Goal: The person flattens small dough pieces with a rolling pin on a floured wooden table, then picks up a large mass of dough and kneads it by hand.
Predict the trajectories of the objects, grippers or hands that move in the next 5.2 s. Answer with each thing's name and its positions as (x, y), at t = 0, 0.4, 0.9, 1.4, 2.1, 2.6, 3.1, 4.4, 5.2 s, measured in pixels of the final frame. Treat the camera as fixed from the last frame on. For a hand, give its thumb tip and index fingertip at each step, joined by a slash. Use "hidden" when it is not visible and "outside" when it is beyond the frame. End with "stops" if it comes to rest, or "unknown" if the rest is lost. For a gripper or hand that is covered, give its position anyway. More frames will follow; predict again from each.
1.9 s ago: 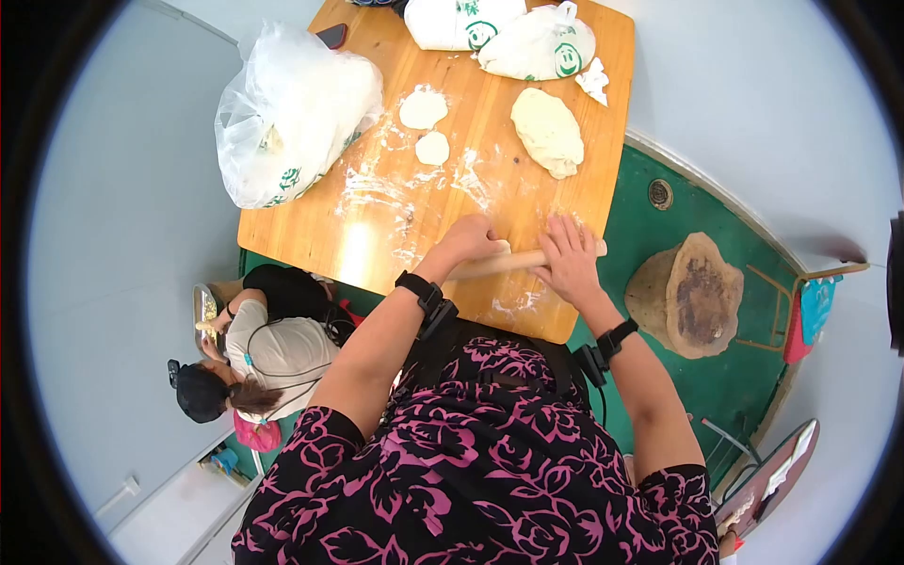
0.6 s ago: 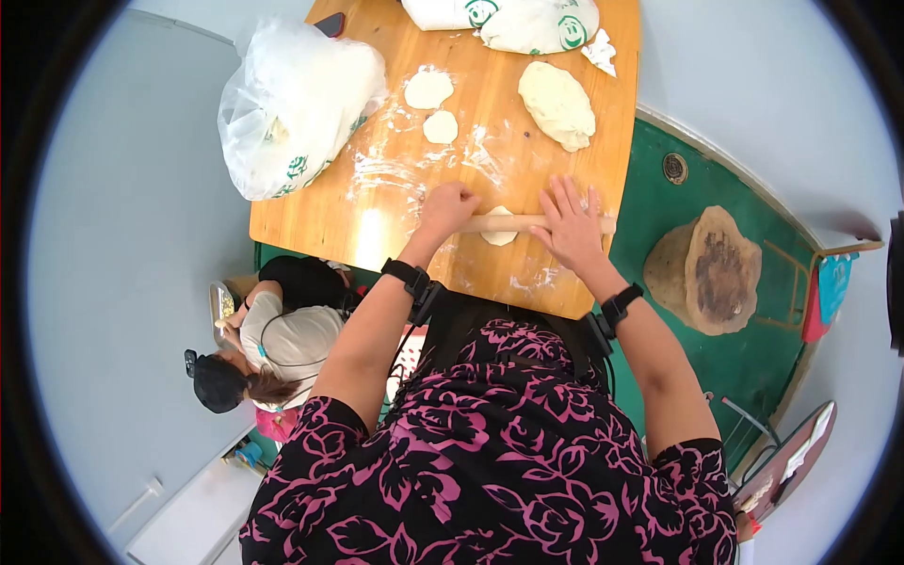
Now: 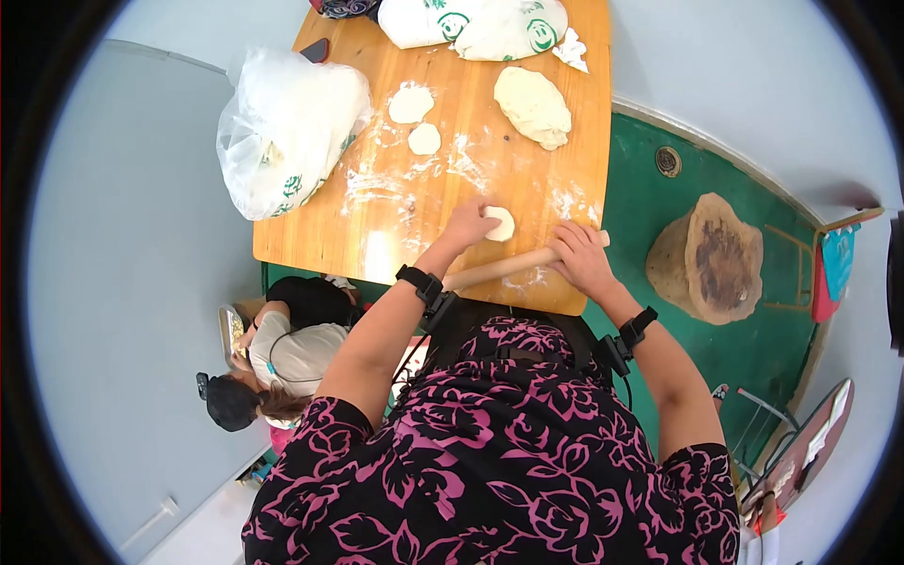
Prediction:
wooden rolling pin: (525, 260) (523, 237) (525, 250) (522, 250) (526, 249) (529, 233) stops
small flat dough disc: (497, 223) (491, 225) (491, 223) (452, 168) (481, 225) (495, 237) stops
left hand: (500, 220)/(492, 213) (488, 223)/(478, 227) (488, 219)/(481, 214) (460, 181)/(458, 178) (480, 225)/(473, 211) (492, 227)/(492, 223) (494, 227)/(492, 223) (494, 229)/(483, 226) (486, 229)/(478, 229)
right hand: (555, 264)/(553, 243) (541, 238)/(544, 210) (547, 254)/(551, 235) (551, 256)/(555, 235) (550, 255)/(555, 235) (549, 239)/(553, 216) (544, 238)/(551, 206) (539, 259)/(546, 224) (535, 245)/(542, 207)

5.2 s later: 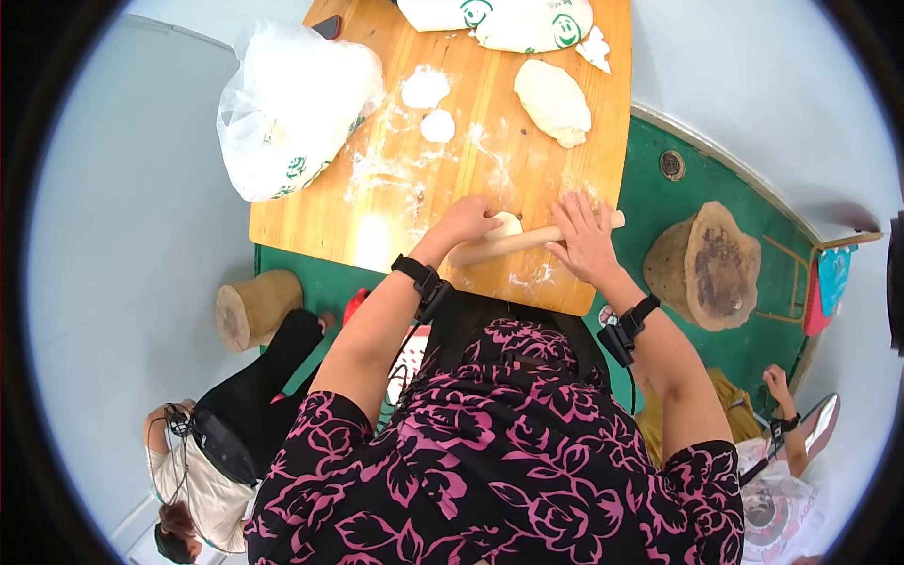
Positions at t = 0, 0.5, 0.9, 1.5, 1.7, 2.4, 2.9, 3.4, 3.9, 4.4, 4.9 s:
wooden rolling pin: (540, 237) (538, 256) (532, 248) (533, 246) (533, 246) (540, 247) (540, 243) (533, 233) (534, 253) (535, 235) (532, 225)
small flat dough disc: (503, 229) (493, 245) (497, 232) (497, 232) (497, 232) (505, 234) (497, 227) (498, 237) stops
left hand: (497, 223)/(488, 223) (496, 239)/(493, 231) (449, 183)/(411, 166) (405, 170)/(365, 159) (440, 185)/(420, 165) (497, 232)/(489, 223) (493, 224)/(489, 220) (499, 222)/(495, 216) (498, 231)/(494, 225) (500, 226)/(492, 221) (499, 221)/(491, 218)
right hand: (546, 244)/(556, 206) (553, 261)/(558, 242) (546, 253)/(554, 229) (549, 252)/(554, 225) (547, 253)/(553, 224) (552, 255)/(559, 234) (554, 251)/(562, 230) (540, 242)/(547, 206) (552, 258)/(555, 234) (544, 249)/(551, 219) (538, 219)/(550, 181)

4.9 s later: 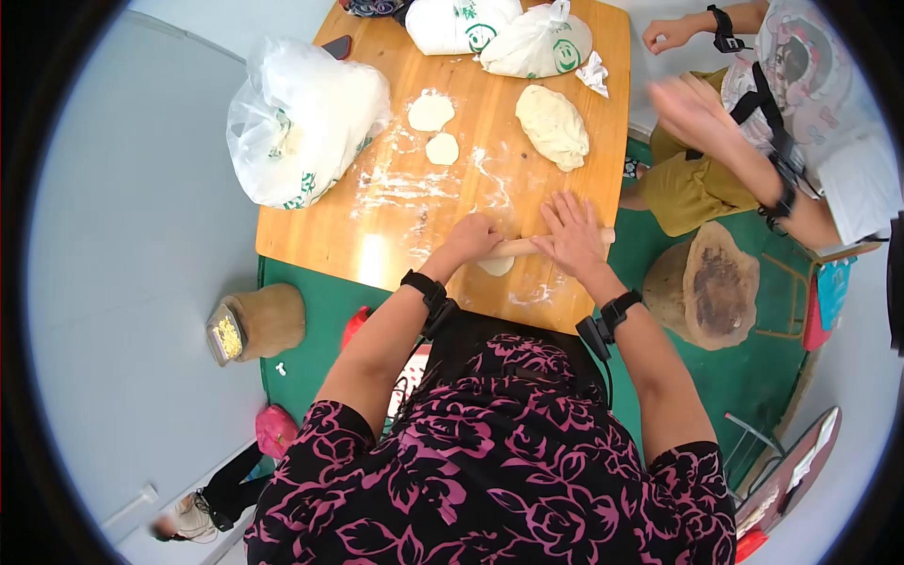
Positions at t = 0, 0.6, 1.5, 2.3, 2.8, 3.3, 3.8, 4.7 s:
wooden rolling pin: (531, 246) (530, 266) (524, 263) (535, 248) (533, 246) (534, 251) (529, 252) (528, 256)
left hand: (499, 242)/(492, 239) (492, 243)/(487, 241) (500, 242)/(491, 241) (502, 228)/(492, 229) (501, 230)/(493, 229) (500, 231)/(490, 230) (477, 237)/(470, 238) (501, 237)/(498, 232)
right hand: (536, 240)/(548, 203) (540, 280)/(548, 258) (526, 275)/(535, 236) (536, 249)/(547, 211) (533, 244)/(547, 210) (545, 264)/(550, 235) (533, 257)/(543, 227) (532, 267)/(544, 228)

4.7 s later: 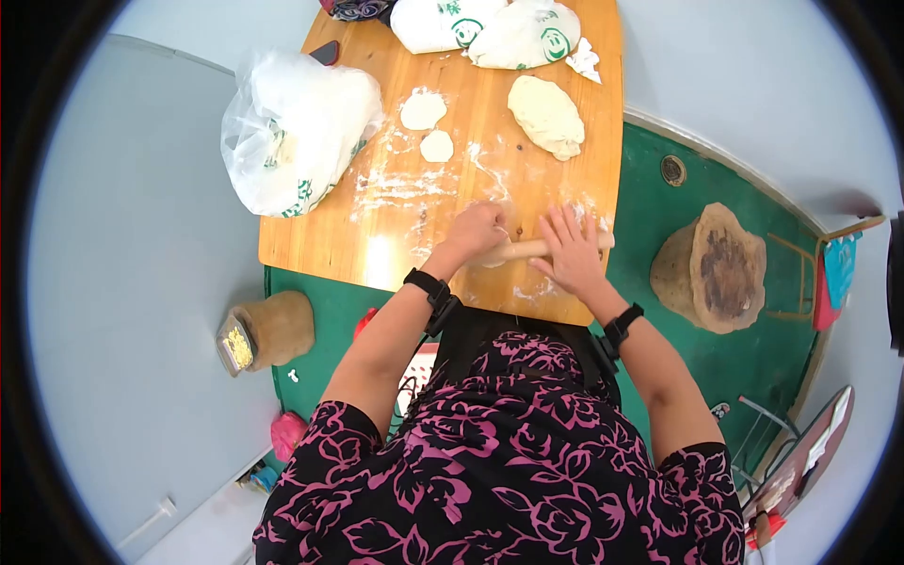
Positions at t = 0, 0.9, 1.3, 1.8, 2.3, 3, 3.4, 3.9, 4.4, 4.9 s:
wooden rolling pin: (530, 249) (542, 266) (540, 261) (538, 257) (534, 252) (532, 248) (524, 247) (513, 253) (511, 256) (512, 269)
small flat dough disc: (494, 249) (501, 207) (423, 202) (501, 240) (500, 242) (497, 240) (495, 240) (494, 250) (495, 247) (498, 256)
left hand: (502, 231)/(498, 226) (494, 199)/(488, 193) (410, 200)/(408, 199) (490, 237)/(488, 231) (496, 227)/(490, 228) (491, 220)/(487, 222) (492, 231)/(488, 225) (506, 234)/(512, 228) (489, 235)/(481, 227) (491, 246)/(487, 241)
right hand: (534, 260)/(545, 220) (561, 277)/(567, 258) (557, 275)/(564, 252) (554, 270)/(560, 246) (541, 252)/(550, 219) (539, 251)/(551, 215) (537, 256)/(545, 230) (530, 263)/(538, 243) (534, 269)/(540, 239) (540, 278)/(541, 260)

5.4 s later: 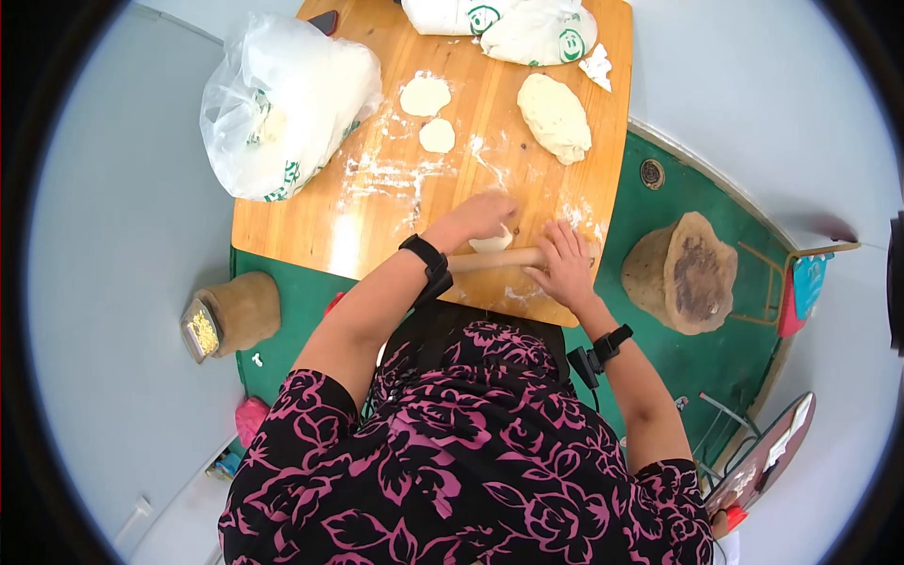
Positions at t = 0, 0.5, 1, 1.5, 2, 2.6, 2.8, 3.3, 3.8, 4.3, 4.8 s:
wooden rolling pin: (513, 257) (510, 258) (507, 257) (505, 251) (505, 251) (504, 233) (502, 255) (508, 271) (515, 239) (514, 234) (513, 228)
left hand: (503, 224)/(508, 215) (488, 225)/(487, 219) (489, 221)/(489, 217) (485, 228)/(485, 221) (481, 232)/(477, 228) (462, 225)/(454, 223) (472, 226)/(465, 221) (490, 230)/(488, 222) (488, 228)/(480, 222) (487, 225)/(479, 220) (484, 218)/(473, 217)
right hand: (532, 264)/(540, 242) (526, 257)/(540, 224) (523, 258)/(538, 226) (522, 248)/(538, 215) (519, 257)/(535, 222) (518, 218)/(539, 186) (521, 257)/(540, 224) (533, 284)/(543, 261) (516, 236)/(537, 206) (518, 222)/(538, 188) (523, 206)/(543, 180)

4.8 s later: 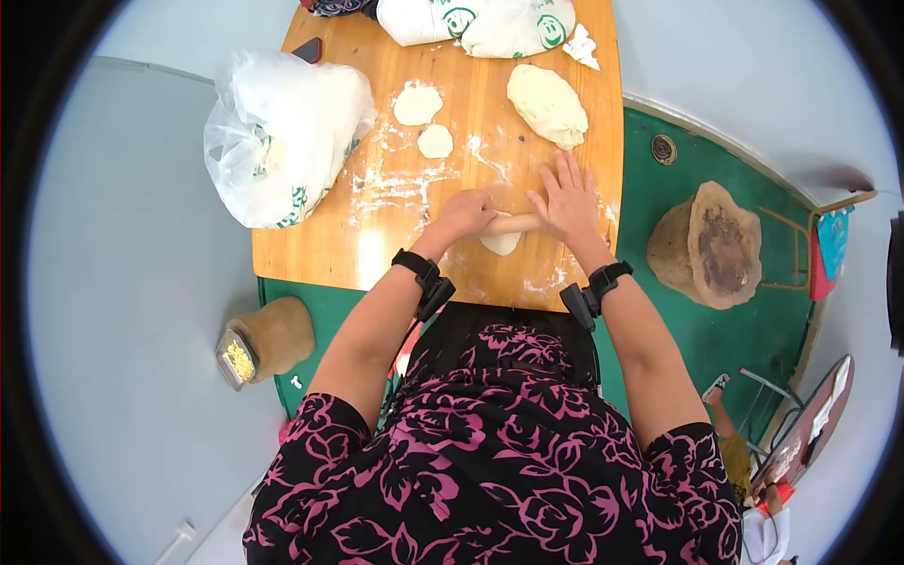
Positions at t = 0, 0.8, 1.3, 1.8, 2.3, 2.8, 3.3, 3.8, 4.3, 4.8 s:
wooden rolling pin: (523, 222) (519, 244) (522, 247) (521, 252) (526, 265) (520, 239) (519, 229) (518, 235) (520, 248) (518, 243)
left hand: (493, 216)/(482, 215) (484, 236)/(469, 236) (495, 225)/(487, 220) (493, 226)/(486, 223) (503, 230)/(497, 226) (490, 224)/(481, 224) (486, 224)/(480, 224) (497, 224)/(488, 219) (489, 231)/(485, 227) (498, 225)/(487, 222)
right hand: (528, 198)/(544, 169) (538, 252)/(543, 232) (526, 255)/(538, 222) (527, 264)/(537, 229) (552, 271)/(554, 254) (527, 227)/(542, 196) (528, 199)/(542, 170) (529, 225)/(536, 198) (524, 255)/(531, 225) (524, 239)/(534, 205)

